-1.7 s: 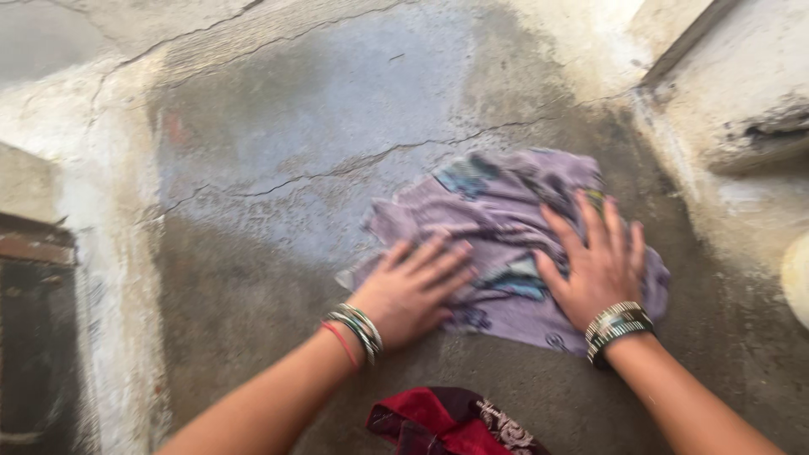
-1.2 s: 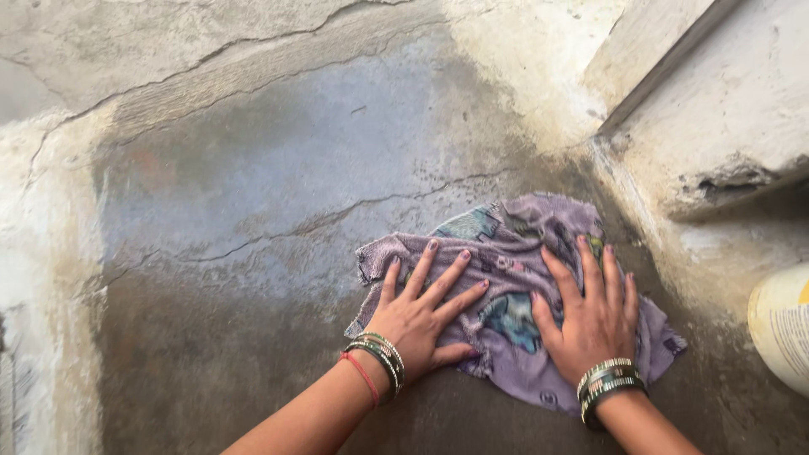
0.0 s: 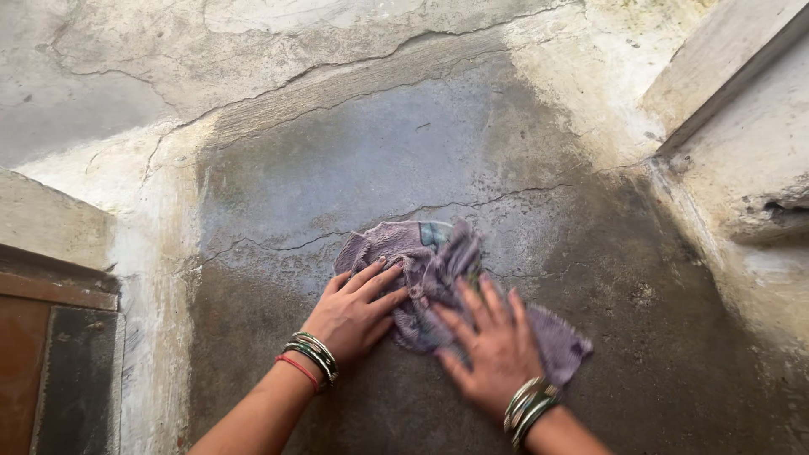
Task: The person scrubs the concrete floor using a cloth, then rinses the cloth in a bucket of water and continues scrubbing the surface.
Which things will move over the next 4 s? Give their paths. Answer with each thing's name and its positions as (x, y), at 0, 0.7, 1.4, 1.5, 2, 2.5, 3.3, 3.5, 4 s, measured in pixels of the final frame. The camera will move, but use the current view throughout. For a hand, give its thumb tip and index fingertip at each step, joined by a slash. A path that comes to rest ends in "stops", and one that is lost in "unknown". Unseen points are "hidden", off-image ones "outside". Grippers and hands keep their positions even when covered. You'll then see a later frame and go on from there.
purple patterned cloth: (445, 291) (525, 279) (495, 238) (481, 254) (437, 297) (518, 307) (450, 245) (380, 291) (555, 286)
left hand: (389, 321)/(404, 289) (494, 305)/(510, 261) (456, 285)/(466, 242) (436, 301)/(449, 260) (386, 334)/(406, 296) (466, 340)/(494, 304) (383, 279)/(396, 246) (328, 303)/(341, 269) (501, 319)/(521, 282)
right hand: (438, 351)/(439, 300) (517, 300)/(546, 250) (499, 254)/(501, 215) (483, 282)/(488, 241) (445, 342)/(443, 287) (528, 339)/(553, 289) (437, 275)/(448, 226) (357, 328)/(374, 278) (594, 285)/(595, 240)

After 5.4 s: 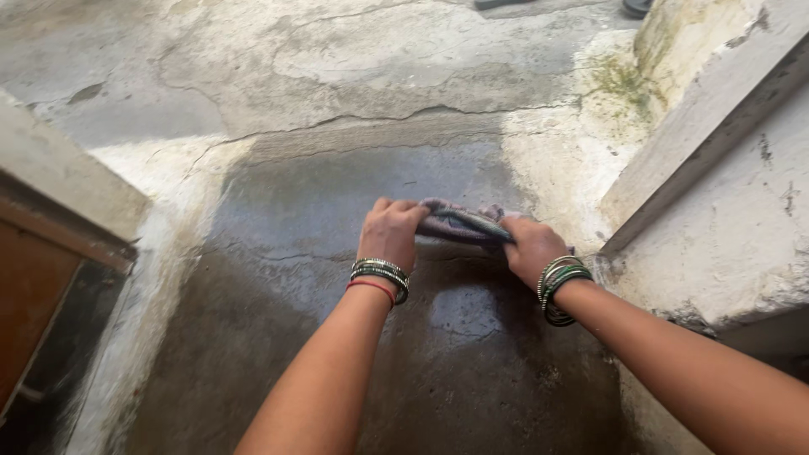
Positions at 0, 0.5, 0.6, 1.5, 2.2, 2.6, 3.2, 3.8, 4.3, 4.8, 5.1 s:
purple patterned cloth: (463, 225) (337, 375) (283, 361) (348, 334) (332, 360) (281, 431) (494, 310) (350, 345) (411, 335) (493, 345) (382, 388)
left hand: (408, 229)/(427, 218) (224, 449)/(257, 417) outside/(210, 434) (322, 361)/(322, 358) (235, 446)/(244, 434) outside (471, 363)/(479, 351) (261, 383)/(273, 374) (380, 355)/(386, 348) (436, 389)/(446, 366) (293, 383)/(314, 370)
right hand: (509, 250)/(505, 237) (350, 414)/(327, 366) (283, 391)/(267, 350) (417, 360)/(381, 334) (346, 400)/(311, 365) outside (525, 328)/(506, 292) (368, 362)/(358, 323) (456, 377)/(430, 340) (485, 391)/(511, 337) outside/(368, 402)

